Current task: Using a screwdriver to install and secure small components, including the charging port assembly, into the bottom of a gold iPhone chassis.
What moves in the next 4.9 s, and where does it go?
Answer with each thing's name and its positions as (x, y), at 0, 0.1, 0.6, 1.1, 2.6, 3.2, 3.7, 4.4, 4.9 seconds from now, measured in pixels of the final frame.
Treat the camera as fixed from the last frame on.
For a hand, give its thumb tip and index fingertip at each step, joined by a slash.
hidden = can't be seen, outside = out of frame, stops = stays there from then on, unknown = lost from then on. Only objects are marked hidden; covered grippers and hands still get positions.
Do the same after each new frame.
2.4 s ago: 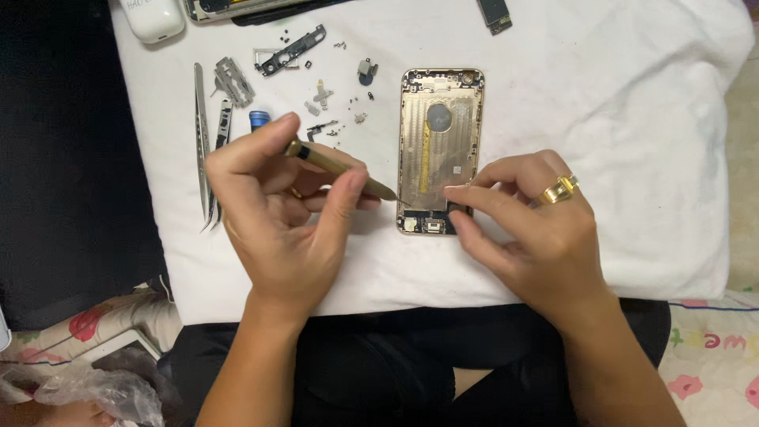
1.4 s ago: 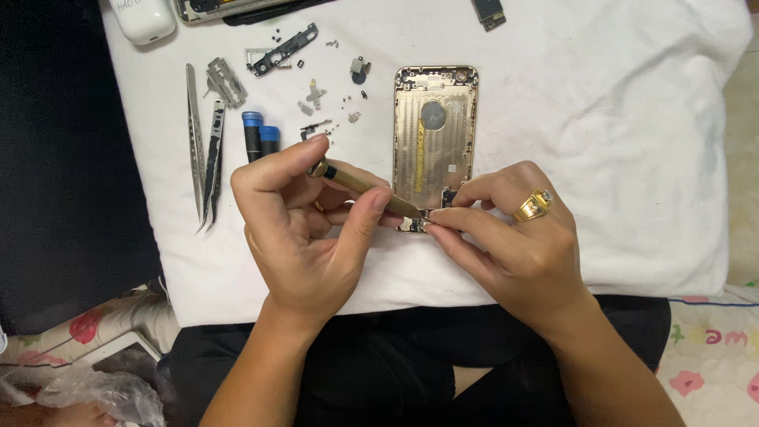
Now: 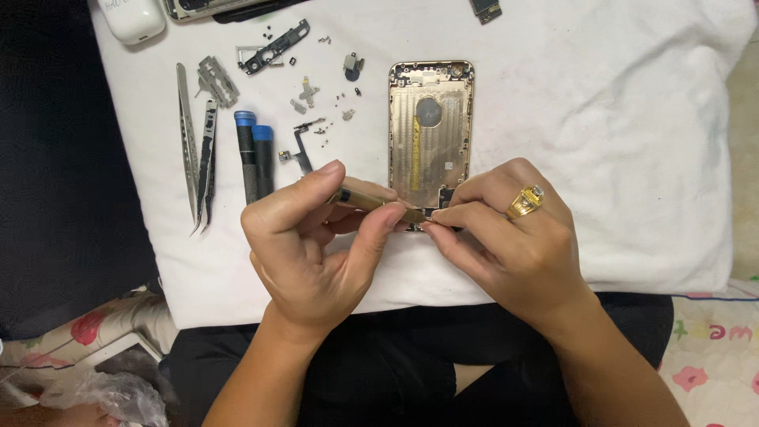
gold precision screwdriver: (379, 206) (382, 208) (375, 207) (402, 210) hidden (434, 224) (432, 221) (440, 233) (440, 226)
left hand: (392, 212)/(320, 177) (394, 217)/(323, 179) (388, 219)/(331, 174) (413, 221)/(379, 204) (424, 216)/(457, 224) (439, 209)/(465, 222) (433, 212)/(470, 222) (446, 221)/(484, 230) (441, 214)/(475, 224)
right hand: (429, 209)/(446, 221) (426, 212)/(446, 220) (417, 227)/(448, 202) (423, 226)/(439, 202) (430, 209)/(437, 203) (430, 214)/(432, 204) (435, 212)/(435, 196) (460, 196)/(432, 206) (430, 214)/(435, 204)

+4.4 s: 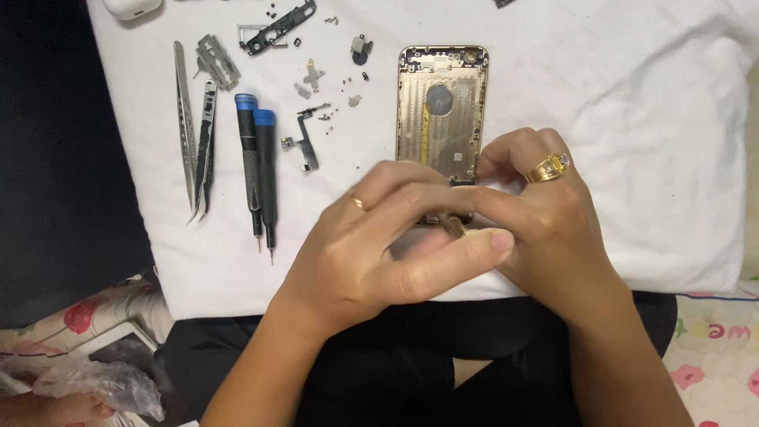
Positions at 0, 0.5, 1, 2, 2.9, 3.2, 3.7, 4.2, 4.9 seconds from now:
gold precision screwdriver: (452, 225) (451, 218) (290, 126) (375, 172) (384, 182) (383, 185) (405, 192) hidden hidden
left hand: (457, 214)/(499, 224) (452, 206)/(490, 217) (313, 131)/(253, 82) (397, 177)/(322, 123) (407, 192)/(335, 142) (411, 198)/(336, 152) (418, 202)/(376, 172) (436, 206)/(417, 185) (441, 218)/(471, 226)
right hand: (469, 188)/(440, 198) (438, 206)/(443, 196) (430, 222)/(442, 186) (433, 204)/(448, 201) (435, 203)/(452, 206) (428, 211)/(454, 200) (428, 223)/(451, 180) (425, 215)/(452, 186) (430, 212)/(441, 190)

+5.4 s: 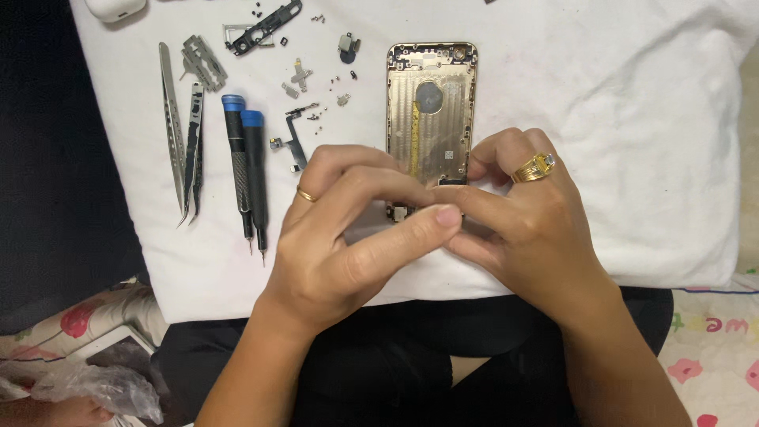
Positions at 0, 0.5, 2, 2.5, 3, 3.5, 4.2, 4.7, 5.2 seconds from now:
gold precision screwdriver: hidden hidden hidden hidden hidden hidden (310, 208) (223, 198) (181, 138)
left hand: (427, 199)/(448, 204) (425, 215)/(446, 216) (432, 205)/(447, 204) (426, 211)/(457, 209) (432, 199)/(442, 204) (445, 216)/(448, 205) (348, 194)/(215, 194) (261, 189)/(85, 192) (206, 130)/(64, 103)
right hand: (425, 203)/(425, 194) (428, 200)/(427, 183) (427, 201)/(437, 194) (425, 205)/(432, 191) (425, 198)/(430, 195) (418, 218)/(425, 191) (424, 221)/(422, 184) (345, 381)/(307, 296) outside/(321, 424)

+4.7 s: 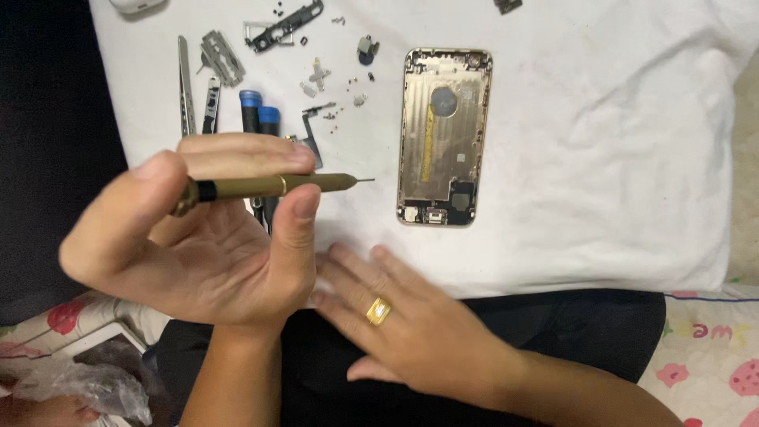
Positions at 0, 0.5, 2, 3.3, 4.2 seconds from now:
gold precision screwdriver: (267, 186) (213, 128) (303, 133) (340, 151) (340, 157)
left hand: (297, 180)/(148, 173) (236, 122)/(104, 88) (316, 135)/(228, 80) (355, 155)/(272, 101) (360, 163)/(279, 120)
right hand: (351, 380)/(316, 293) outside/(331, 420) (416, 174)/(427, 152) (408, 187)/(431, 188) (407, 185)/(432, 187)

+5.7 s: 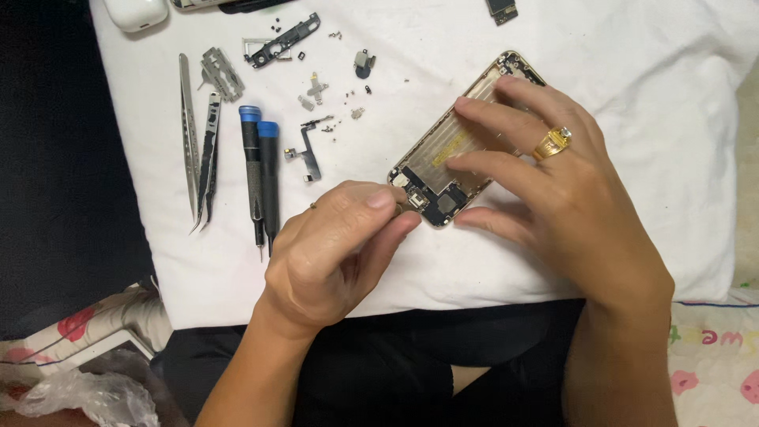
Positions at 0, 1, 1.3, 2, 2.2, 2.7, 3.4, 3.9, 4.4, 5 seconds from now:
gold precision screwdriver: (401, 206) (430, 231) (439, 239) (452, 243) (453, 243) (460, 250) (432, 220) (413, 201) (418, 200) (422, 216)
left hand: (407, 216)/(374, 204) (433, 237)/(421, 217) (453, 237)/(456, 243) (455, 227)/(486, 251) (478, 255)/(490, 254) (457, 250)/(498, 269) (429, 228)/(439, 218) (413, 209)/(390, 188) (414, 211)/(393, 188) (426, 212)/(443, 216)
right hand: (445, 212)/(457, 164) (447, 211)/(459, 165) (450, 209)/(462, 166) (450, 196)/(463, 164) (452, 192)/(461, 161) (452, 195)/(462, 162) (451, 204)/(463, 164) stops

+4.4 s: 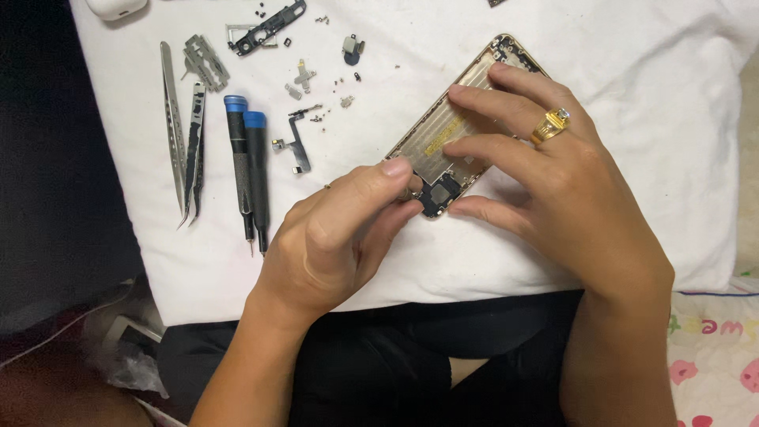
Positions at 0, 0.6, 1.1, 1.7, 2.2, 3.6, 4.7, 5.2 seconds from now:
gold precision screwdriver: (409, 190) (412, 206) hidden hidden hidden (238, 126) (244, 117) (317, 149)
left hand: (407, 202)/(383, 177) (418, 202)/(434, 206) (417, 209)/(426, 208) (420, 206)/(433, 208) (428, 207)/(447, 208) (264, 126)/(143, 76) (258, 121)/(163, 63) (331, 161)/(251, 89)
right hand: (443, 201)/(456, 152) (444, 197)/(456, 152) (446, 199)/(456, 150) (446, 196)/(455, 150) (442, 196)/(454, 151) (445, 200)/(454, 149) (414, 190)/(429, 145) (404, 185)/(416, 176)

